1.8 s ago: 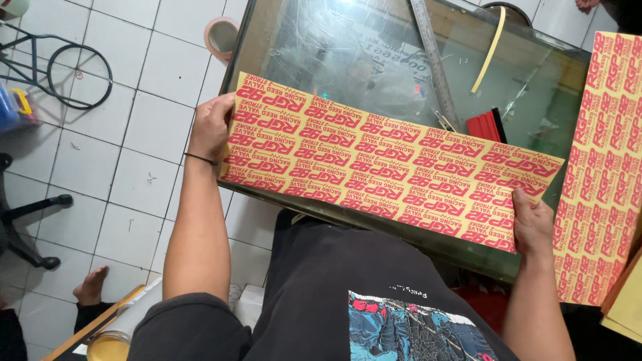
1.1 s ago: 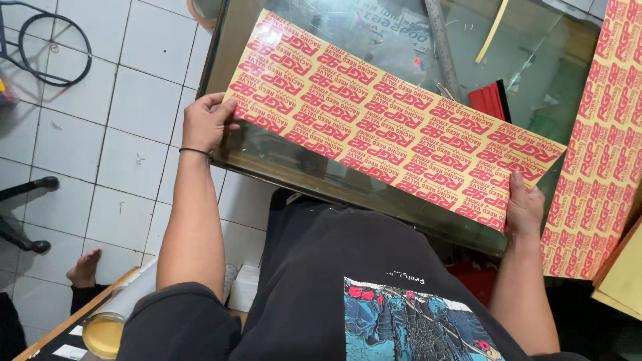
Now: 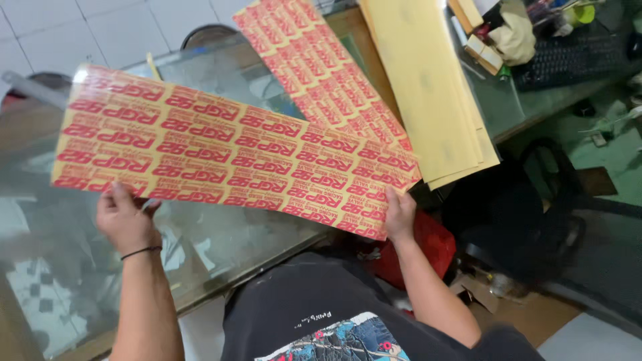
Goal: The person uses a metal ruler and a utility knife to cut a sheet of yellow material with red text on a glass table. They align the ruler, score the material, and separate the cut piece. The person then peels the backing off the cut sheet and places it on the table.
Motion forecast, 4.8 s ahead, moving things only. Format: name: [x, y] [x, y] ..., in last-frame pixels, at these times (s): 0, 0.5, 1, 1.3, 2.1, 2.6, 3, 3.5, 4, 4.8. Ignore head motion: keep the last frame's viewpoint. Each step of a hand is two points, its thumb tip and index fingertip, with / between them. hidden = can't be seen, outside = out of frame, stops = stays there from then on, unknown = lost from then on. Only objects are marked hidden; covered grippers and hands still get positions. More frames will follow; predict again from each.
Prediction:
yellow sheet with small red logos: [246, 152] [323, 105] [328, 96] [323, 102] [328, 115] stops
yellow sheet with large red logos: [421, 75] [421, 75] [421, 75] [421, 75] [424, 58] [429, 29] [400, 41] [397, 63] [395, 57] [173, 236]
left hand: [113, 185]/[122, 189] [255, 55]/[243, 64] [311, 60]/[282, 32] [312, 91]/[291, 65] [397, 116]/[388, 120] [418, 63]/[398, 68] [354, 55]/[335, 23] [366, 72]/[384, 20] [353, 147]/[368, 98] [134, 214]/[126, 210]
right hand: [389, 189]/[385, 191] [399, 190]/[408, 195] [396, 189]/[395, 206] [397, 191]/[404, 211] [405, 140]/[415, 129] [420, 117]/[414, 117] [388, 203]/[391, 138] [456, 76]/[463, 63] [428, 14]/[409, 31] [160, 188]/[166, 190]

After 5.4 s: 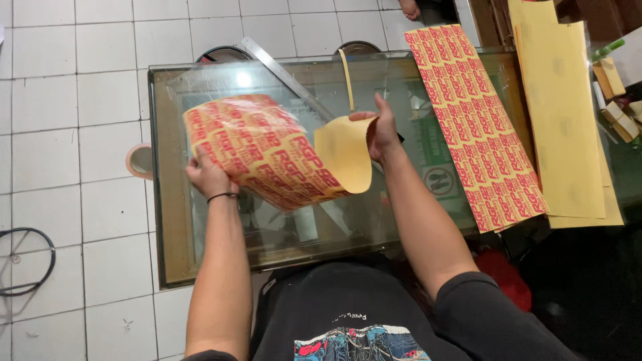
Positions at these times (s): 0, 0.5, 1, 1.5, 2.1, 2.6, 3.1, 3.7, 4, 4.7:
yellow sheet with large red logos: [286, 165] [232, 155] [231, 193] [261, 185] [269, 183] [278, 178] stops
long metal ruler: [304, 95] [304, 95] [304, 95] [340, 89] [348, 101] stops
slim utility knife: hidden hidden [354, 143] [375, 117] [332, 115] [326, 111] [355, 78] [356, 30] [363, 29] [411, 112]
red squeegee with black edge: [399, 138] [399, 138] [384, 131] [405, 127] [405, 131] [405, 131] [405, 131] [405, 131] [405, 131] [397, 132]
thin yellow paper strip: [348, 80] [348, 80] [348, 80] [348, 80] [348, 80] [348, 80] [345, 64] [359, 9] hidden hidden
left hand: [196, 144]/[193, 157] [117, 175]/[128, 184] [127, 217]/[131, 228] [193, 212]/[188, 228] [225, 216]/[232, 234] [318, 115]/[318, 120] [326, 66]/[326, 73] [321, 23]/[319, 22] [330, 35]/[326, 12] [347, 27]/[347, 33]
right hand: [377, 93]/[350, 119] [371, 156]/[375, 167] [356, 152]/[362, 141] [376, 127]/[385, 124] [329, 128]/[338, 123] [320, 118]/[325, 123] [349, 86]/[359, 84] [346, 28]/[354, 28] [359, 34]/[359, 40] [402, 117]/[411, 122]

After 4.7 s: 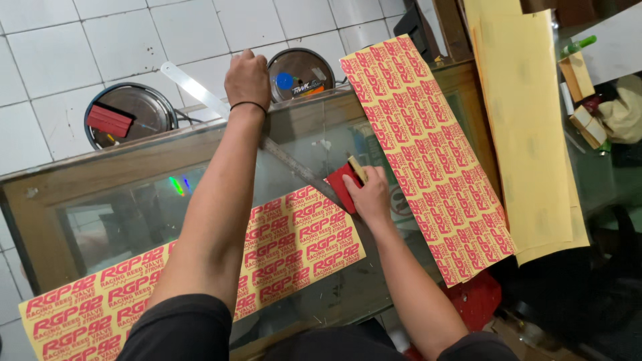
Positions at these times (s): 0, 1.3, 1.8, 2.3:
red squeegee with black edge: [344, 187] [300, 215] [302, 253] [365, 221]
left hand: [258, 65]/[260, 72] [279, 216]/[284, 216] [252, 277]/[227, 265] [260, 281]/[235, 266]
right hand: [346, 177]/[358, 177] [336, 190]/[344, 172] [294, 274]/[297, 257] [354, 232]/[368, 220]

